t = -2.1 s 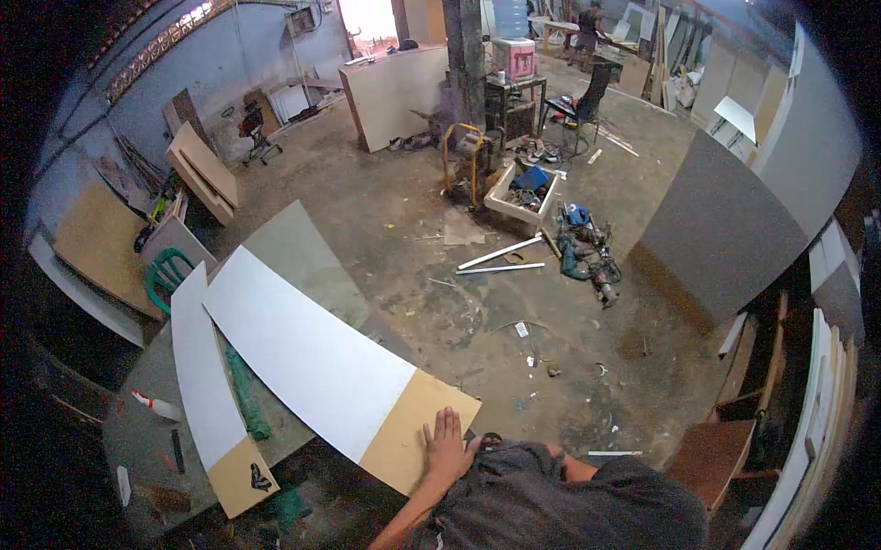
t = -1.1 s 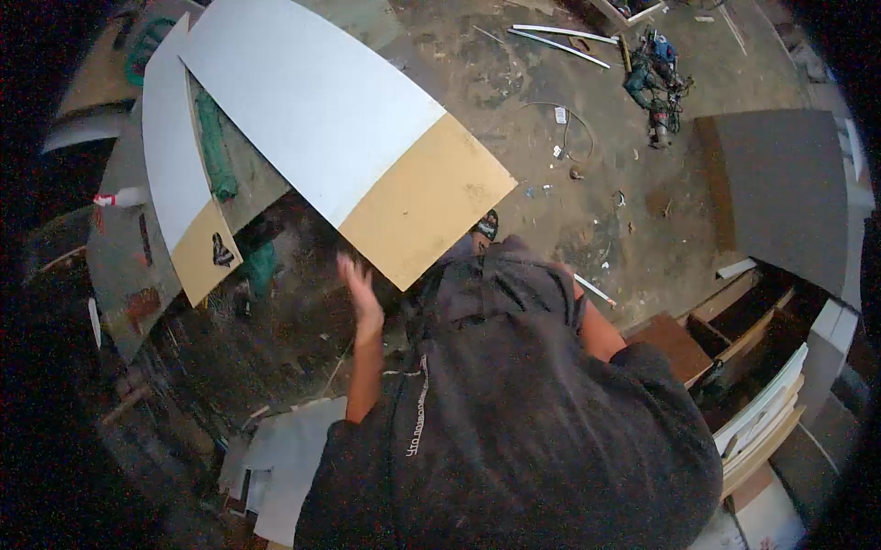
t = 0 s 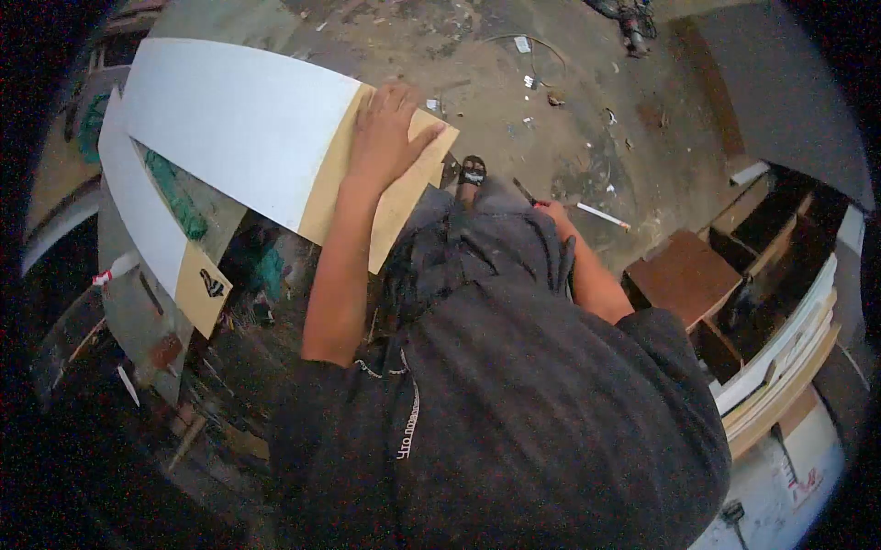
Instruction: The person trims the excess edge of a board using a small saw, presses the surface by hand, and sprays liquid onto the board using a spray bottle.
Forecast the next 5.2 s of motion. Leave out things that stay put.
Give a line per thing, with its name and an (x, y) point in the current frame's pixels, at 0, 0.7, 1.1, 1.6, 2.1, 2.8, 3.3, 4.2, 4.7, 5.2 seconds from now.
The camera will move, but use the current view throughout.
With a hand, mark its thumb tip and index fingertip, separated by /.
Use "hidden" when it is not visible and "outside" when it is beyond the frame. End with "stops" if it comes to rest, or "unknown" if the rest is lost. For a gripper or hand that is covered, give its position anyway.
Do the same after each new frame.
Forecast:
wide white and tan board: (273, 137) (269, 137) (270, 133) (280, 145) (292, 151) (253, 129) stops
red-handled file-like saw: (530, 195) (535, 194) (537, 193) hidden hidden hidden hidden (501, 204) (487, 202) (472, 200)
left hand: (429, 118)/(419, 88) (460, 176)/(458, 161) (386, 157)/(380, 133) (438, 211)/(450, 189) (315, 276)/(295, 265) (335, 284)/(320, 285) (351, 280)/(334, 272) (303, 270)/(315, 254) (289, 264)/(285, 244) (294, 241)/(292, 236)
right hand: (530, 209)/(533, 205) (527, 226)/(530, 224) (535, 205)/(536, 203) (536, 213)/(538, 212) (535, 212)/(537, 211) (532, 211)/(535, 208) (529, 216)/(532, 212) (493, 207)/(499, 202) (499, 261)/(494, 253) (475, 212)/(482, 211)

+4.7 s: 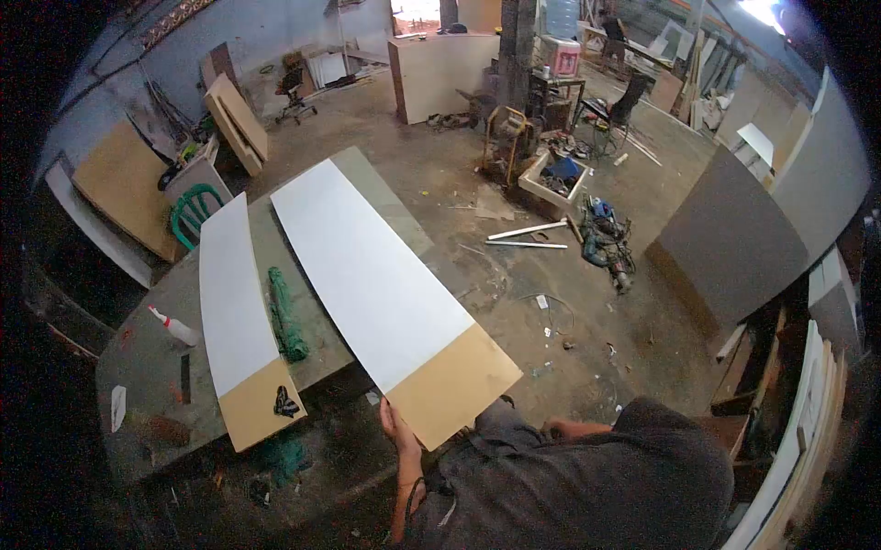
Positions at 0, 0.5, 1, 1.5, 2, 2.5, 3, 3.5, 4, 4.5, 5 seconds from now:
red-handled file-like saw: (531, 408) (520, 405) (528, 411) (535, 418) (564, 403) (599, 383) (399, 361) (403, 429) (398, 446) (387, 428) (383, 425)
left hand: (392, 405)/(386, 394) (385, 401)/(381, 398) (385, 398)/(391, 396) (387, 400)/(390, 397) (384, 399)/(386, 397) (397, 434)/(389, 425) (417, 435)/(392, 424) (437, 480)/(439, 469) (437, 466)/(438, 456) (418, 450)/(404, 438) (422, 456)/(409, 445)
right hand: (547, 441)/(542, 438) (523, 413)/(527, 414) (542, 437)/(545, 433) (532, 425)/(535, 424) (546, 433)/(549, 426) (596, 384)/(597, 381) (434, 363)/(409, 356) (421, 417)/(412, 420) (409, 442)/(415, 437) (394, 420)/(396, 417) (395, 420)/(396, 416)

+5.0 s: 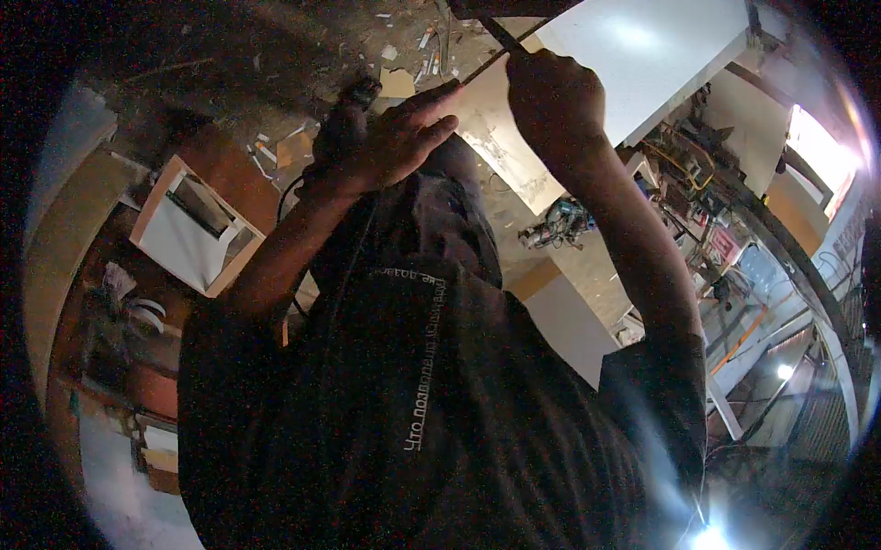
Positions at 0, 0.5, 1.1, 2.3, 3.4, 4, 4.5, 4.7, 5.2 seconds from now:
red-handled file-like saw: (512, 45) (511, 58) (476, 84) (566, 303) (549, 278) (561, 266) (577, 247) stops
left hand: (457, 123)/(454, 83) (467, 126)/(462, 78) (389, 111)/(404, 90) (554, 163)/(558, 113) (531, 213)/(549, 219) (509, 175)/(561, 153) (469, 142)/(497, 69) (464, 133)/(501, 88) (447, 121)/(465, 102)
right hand: (538, 78)/(531, 72) (555, 75)/(554, 61) (494, 120)/(504, 121) (566, 332)/(564, 319) (544, 294)/(540, 283) (555, 280)/(550, 272) (570, 268)/(565, 260) stops

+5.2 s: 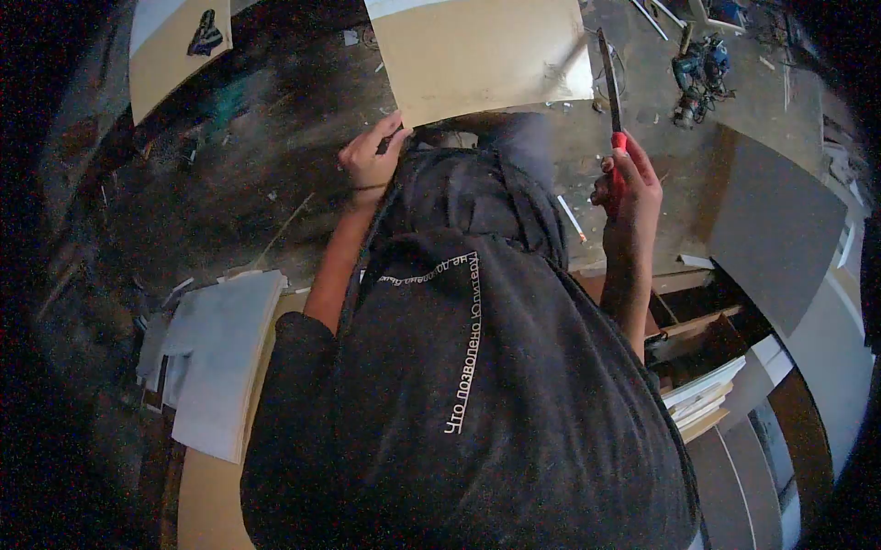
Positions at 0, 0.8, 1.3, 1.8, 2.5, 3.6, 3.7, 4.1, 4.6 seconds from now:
red-handled file-like saw: (615, 117) (615, 125) (617, 85) (608, 94) (625, 150) (604, 137) (599, 131) (596, 157) (609, 119)
left hand: (407, 132)/(395, 112) (405, 127)/(390, 113) (362, 127)/(357, 112) (446, 56)/(439, 24) (573, 81)/(585, 62) (428, 51)/(363, 22) (424, 55)/(366, 28) (426, 105)/(389, 83) (503, 112)/(535, 66)
right hand: (620, 148)/(618, 135) (616, 157)/(617, 144) (632, 110)/(627, 98) (627, 121)/(618, 103) (632, 179)/(625, 163) (609, 142)/(605, 142) (606, 142)/(602, 139) (607, 159)/(597, 158) (610, 105)/(607, 109)

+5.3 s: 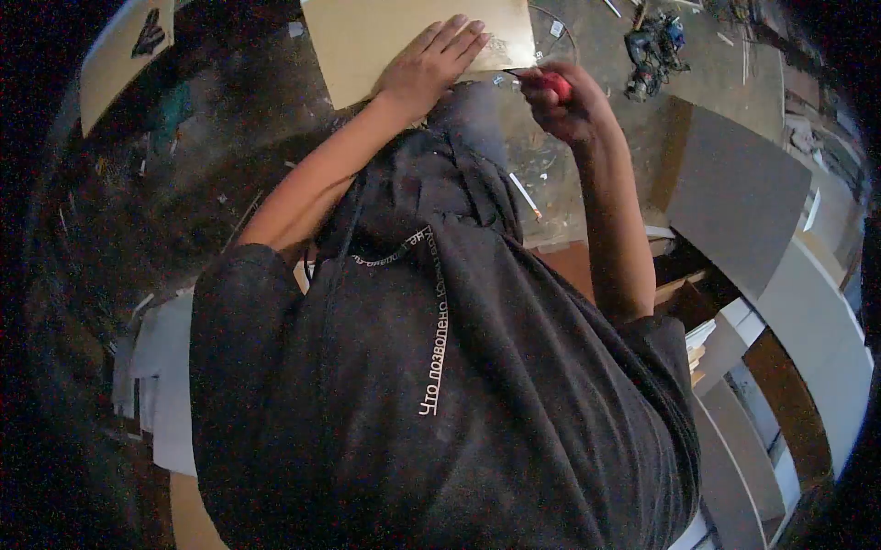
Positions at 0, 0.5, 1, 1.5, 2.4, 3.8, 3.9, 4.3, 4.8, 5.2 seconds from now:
red-handled file-like saw: (540, 80) (492, 105) (445, 113) (560, 141) (276, 113) (331, 128) (331, 125) (323, 125) (407, 136) (444, 142)
left hand: (453, 64)/(486, 33) (418, 88)/(422, 58) (341, 93)/(315, 63) (345, 96)/(339, 81) (336, 78)/(351, 67) (373, 84)/(385, 79) (376, 83)/(389, 79) (358, 90)/(381, 82) (337, 106)/(357, 90) (389, 118)/(383, 109)
right hand: (542, 63)/(536, 75) (522, 80)/(499, 94) (461, 105)/(454, 117) (562, 127)/(555, 126) (300, 119)/(308, 109) (353, 149)/(365, 141) (357, 149)/(369, 141) (352, 141)/(359, 136) (426, 145)/(438, 143) (461, 141)/(463, 135)

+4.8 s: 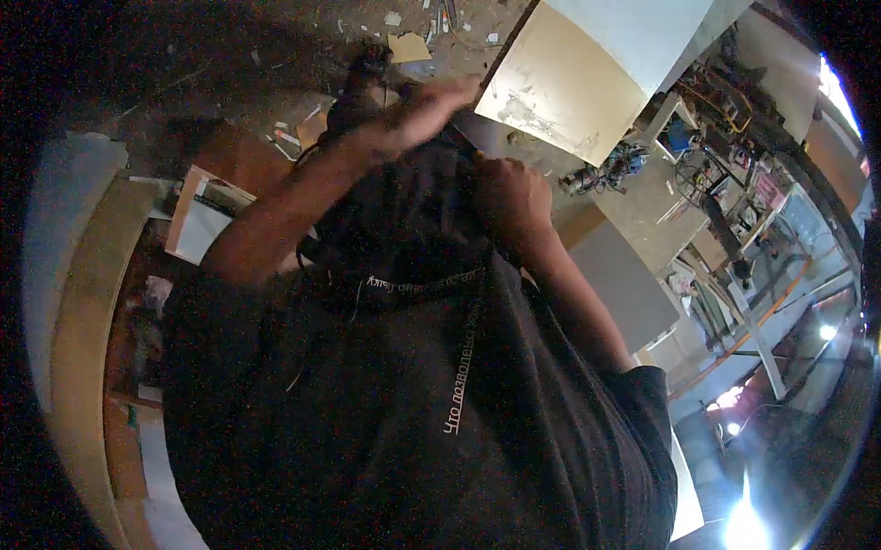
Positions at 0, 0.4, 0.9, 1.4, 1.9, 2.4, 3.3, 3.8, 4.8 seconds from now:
red-handled file-like saw: (468, 147) (495, 178) (515, 210) (549, 172) (538, 157) (541, 152) (497, 106) (482, 125) (477, 130)
left hand: (483, 92)/(483, 82) (530, 157)/(490, 120) (477, 91)/(533, 83) (485, 66)/(522, 76) (500, 79)/(531, 78) (492, 70)/(520, 70) (498, 55)/(533, 63) (486, 58)/(520, 58) (483, 68)/(524, 62)
right hand: (482, 171)/(486, 174) (514, 191)/(510, 183) (532, 267)/(526, 233) (562, 246)/(561, 202) (550, 242)/(542, 191) (556, 225)/(546, 185) (490, 162)/(489, 137) (477, 158)/(479, 159) (482, 168)/(479, 160)

